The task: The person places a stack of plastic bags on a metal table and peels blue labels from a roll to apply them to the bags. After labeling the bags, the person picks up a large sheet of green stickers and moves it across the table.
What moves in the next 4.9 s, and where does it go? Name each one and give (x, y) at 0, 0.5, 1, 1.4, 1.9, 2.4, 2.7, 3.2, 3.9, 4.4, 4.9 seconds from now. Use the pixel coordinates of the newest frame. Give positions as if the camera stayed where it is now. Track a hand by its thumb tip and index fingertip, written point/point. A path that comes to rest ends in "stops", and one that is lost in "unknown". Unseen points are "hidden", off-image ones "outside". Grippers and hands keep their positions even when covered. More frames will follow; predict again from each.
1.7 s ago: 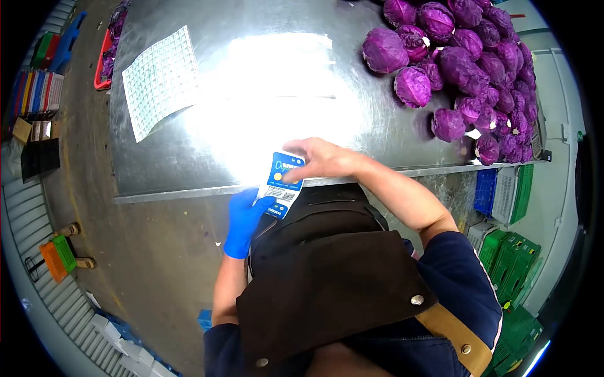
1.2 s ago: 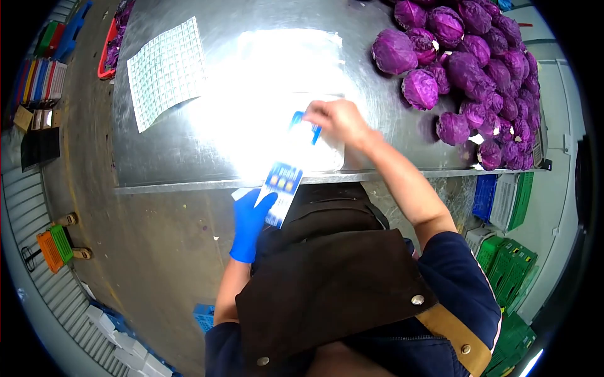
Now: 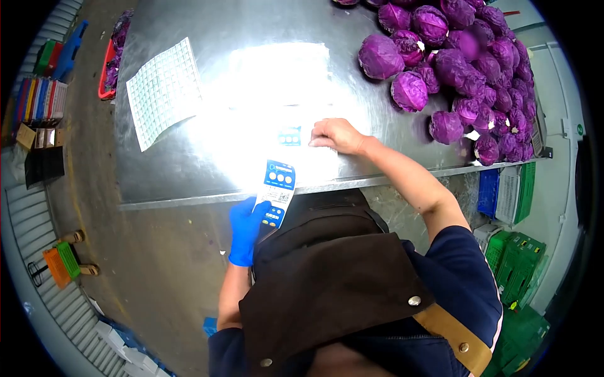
strip of blue labels: (276, 194) (274, 196) (274, 184) (274, 204) (258, 202) (269, 196) (269, 200) (267, 199) (274, 195) (276, 199) (252, 195)
blue label: (278, 181) (277, 183) (276, 183) (299, 125) (294, 139) (294, 137) (294, 137) (294, 139) hidden hidden hidden
blue label: hidden hidden hidden (278, 191) (258, 191) (272, 184) (271, 188) (269, 187) (276, 185) (276, 182) (283, 135)
clear plastic bag: hidden hidden (281, 143) (281, 143) (281, 143) (284, 144) (284, 144) (284, 145) (284, 78) hidden hidden
left hand: (265, 203)/(266, 197) (264, 205)/(267, 198) (263, 193)/(257, 172) (265, 211)/(265, 211) (254, 209)/(256, 203) (264, 207)/(265, 199) (263, 211)/(265, 203) (262, 211)/(262, 202) (264, 209)/(264, 197) (272, 202)/(269, 197) (246, 209)/(250, 199)
right hand: (313, 146)/(317, 140) (312, 131)/(311, 133) (277, 188)/(273, 176) (308, 115)/(310, 112) (308, 152)/(307, 123) (315, 139)/(318, 137) (317, 140)/(317, 135) (309, 152)/(309, 147) (287, 159)/(282, 143) (287, 167)/(291, 160) (307, 150)/(306, 126)

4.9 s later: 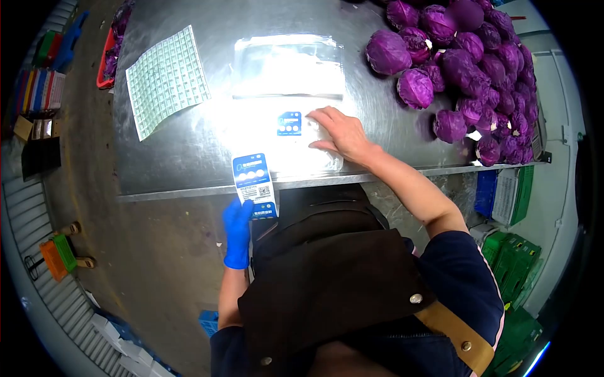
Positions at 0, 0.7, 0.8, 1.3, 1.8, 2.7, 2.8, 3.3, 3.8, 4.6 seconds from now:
strip of blue labels: (255, 188) (278, 181) (282, 180) (270, 199) (263, 187) (279, 180) (277, 189) (262, 192) (268, 185) (278, 181)
blue label: (252, 176) (278, 174) (283, 173) (304, 116) (292, 128) hidden hidden hidden hidden hidden
blue label: hidden hidden hidden (272, 185) (263, 171) (279, 177) (279, 182) (294, 126) (293, 130) hidden
blue label: hidden hidden hidden hidden hidden hidden hidden (264, 180) (269, 172) (277, 180)
left hand: (248, 202)/(252, 191) (269, 198)/(274, 190) (269, 192)/(272, 181) (262, 204)/(263, 200) (256, 197)/(257, 190) (267, 179)/(266, 171) (267, 184)/(265, 182) (255, 199)/(255, 193) (260, 195)/(260, 186) (266, 182)/(265, 171)
right hand: (313, 143)/(313, 119) (288, 143)/(283, 123) (284, 174)/(277, 160) (306, 108)/(309, 100) (323, 149)/(321, 134) (283, 177)/(277, 162) (289, 171)/(288, 159) (307, 139)/(304, 109) (322, 150)/(324, 141) (280, 181)/(276, 168)

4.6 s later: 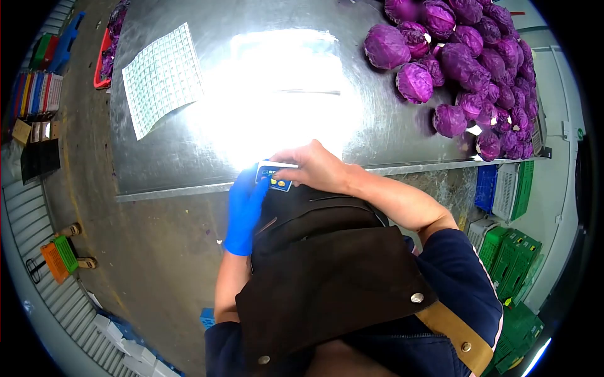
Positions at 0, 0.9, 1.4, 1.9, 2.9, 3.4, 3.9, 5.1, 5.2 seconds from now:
strip of blue labels: (276, 177) (259, 182) (263, 187) (279, 186) (261, 181) (271, 177) (272, 179) (260, 181) (261, 183)
blue label: (276, 176) (286, 125) (287, 117) hidden hidden hidden hidden hidden hidden
blue label: hidden (260, 169) (264, 173) (281, 178) (287, 122) hidden hidden hidden hidden
blue label: hidden hidden hidden hidden (261, 168) (272, 167) (273, 177) (288, 120) (288, 116)
left hand: (264, 178)/(263, 168) (253, 188)/(253, 182) (256, 197)/(255, 188) (264, 187)/(261, 175) (253, 195)/(255, 185) (258, 193)/(263, 183) (259, 170)/(262, 175) (253, 187)/(255, 180) (255, 188)/(257, 181)
right hand: (278, 178)/(274, 165) (319, 145)/(316, 130) (316, 122)/(319, 121) (284, 180)/(274, 163) (324, 142)/(317, 126) (330, 69)/(329, 64) (277, 170)/(277, 158) (320, 136)/(323, 129) (320, 114)/(323, 115)

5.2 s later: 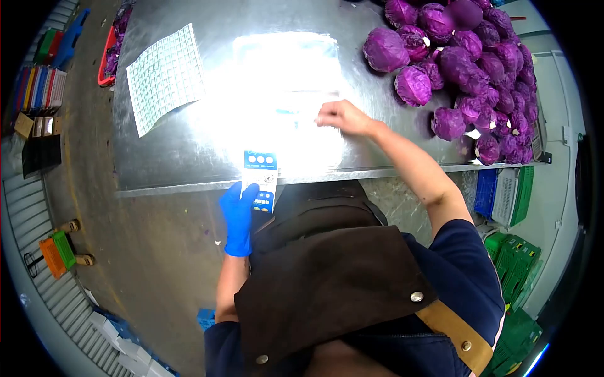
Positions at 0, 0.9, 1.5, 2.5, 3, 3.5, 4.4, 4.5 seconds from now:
strip of blue labels: (260, 181) (271, 187) (259, 179) (265, 186) (276, 174) (253, 187) (260, 185) (261, 188)
blue label: (261, 169) (296, 113) (291, 120) hidden hidden hidden hidden hidden
blue label: hidden (275, 173) (261, 167) (267, 175) (277, 173) (287, 125) (293, 123) (293, 123)
left hand: (253, 186)/(255, 179) (261, 190)/(260, 190) (250, 179)/(251, 176) (255, 191)/(254, 186) (261, 171)/(263, 167) (243, 192)/(244, 192) (251, 191)/(251, 186) (253, 192)/(253, 186)
right hand: (319, 115)/(322, 116) (295, 111)/(300, 106) (319, 139)/(319, 126) (331, 83)/(332, 91) (275, 176)/(270, 164) (289, 133)/(286, 113) (318, 138)/(322, 135) (317, 131)/(322, 134)

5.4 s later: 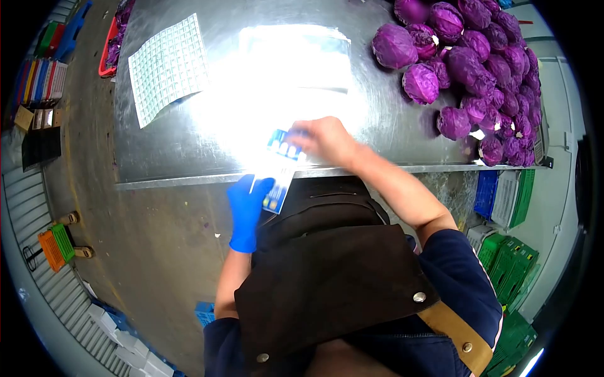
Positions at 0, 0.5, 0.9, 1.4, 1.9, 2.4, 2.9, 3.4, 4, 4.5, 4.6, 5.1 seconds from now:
strip of blue labels: (277, 184) (255, 180) (259, 178) (279, 175) (276, 186) (252, 179) (259, 180) (267, 185) (267, 185) (281, 181) (281, 171) (256, 188)
blue label: (284, 151) (295, 116) (296, 112) hidden hidden hidden hidden hidden hidden hidden hidden hidden
blue label: hidden (257, 166) (261, 165) (282, 163) (306, 106) (294, 117) (294, 113) (295, 114) (296, 116) hidden hidden hidden
blue label: hidden hidden hidden hidden (279, 173) (252, 167) (259, 168) (268, 173) (268, 173) (284, 169) (282, 169) (292, 116)
left hand: (265, 179)/(263, 179) (248, 184)/(248, 182) (252, 182)/(253, 177) (262, 185)/(263, 175) (267, 190)/(266, 188) (247, 184)/(247, 178) (254, 188)/(255, 179) (258, 194)/(258, 185) (260, 194)/(260, 184) (266, 185)/(265, 174) (269, 171)/(270, 167) (251, 189)/(252, 184)
right hand: (290, 143)/(290, 135) (318, 137)/(317, 108) (326, 121)/(328, 120) (284, 169)/(276, 150) (308, 101)/(313, 95) (326, 138)/(321, 121) (332, 123)/(329, 120) (329, 122)/(332, 117) (329, 125)/(326, 126) (286, 174)/(276, 153) (283, 174)/(275, 158) (297, 121)/(293, 100)

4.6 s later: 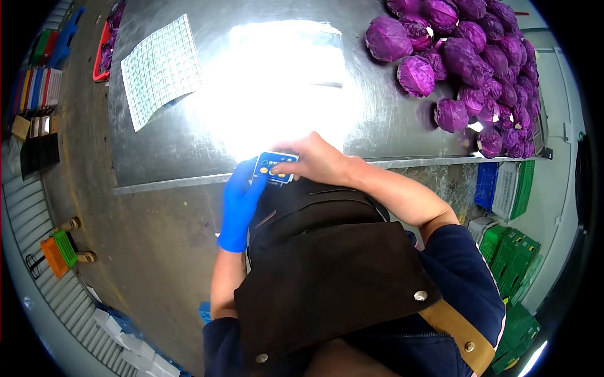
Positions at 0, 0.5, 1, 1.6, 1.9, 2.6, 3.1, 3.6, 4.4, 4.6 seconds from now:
strip of blue labels: (275, 170) (250, 188) (246, 174) (267, 172) (259, 171) (266, 187) (244, 180) (261, 176) (263, 189) (246, 191)
blue label: (276, 168) (285, 114) (284, 110) hidden hidden hidden hidden hidden hidden hidden
blue label: hidden (253, 175) (245, 163) (270, 158) (264, 160) (295, 98) (286, 112) hidden hidden hidden
blue label: hidden hidden hidden hidden hidden (270, 173) (242, 168) (261, 168) (291, 107) (285, 114)
left hand: (262, 170)/(263, 166) (246, 189)/(247, 183) (241, 182)/(240, 173) (256, 181)/(254, 167) (249, 156)/(231, 135) (254, 188)/(252, 184) (238, 186)/(236, 174) (253, 186)/(252, 172) (251, 188)/(250, 188) (237, 188)/(238, 187)
right hand: (275, 173)/(268, 156) (290, 118)/(285, 97) (321, 127)/(319, 117) (274, 155)/(267, 137) (269, 166)/(259, 147) (288, 107)/(292, 97) (317, 132)/(312, 115) (348, 43)/(341, 49) (288, 110)/(291, 101) (285, 121)/(280, 102)

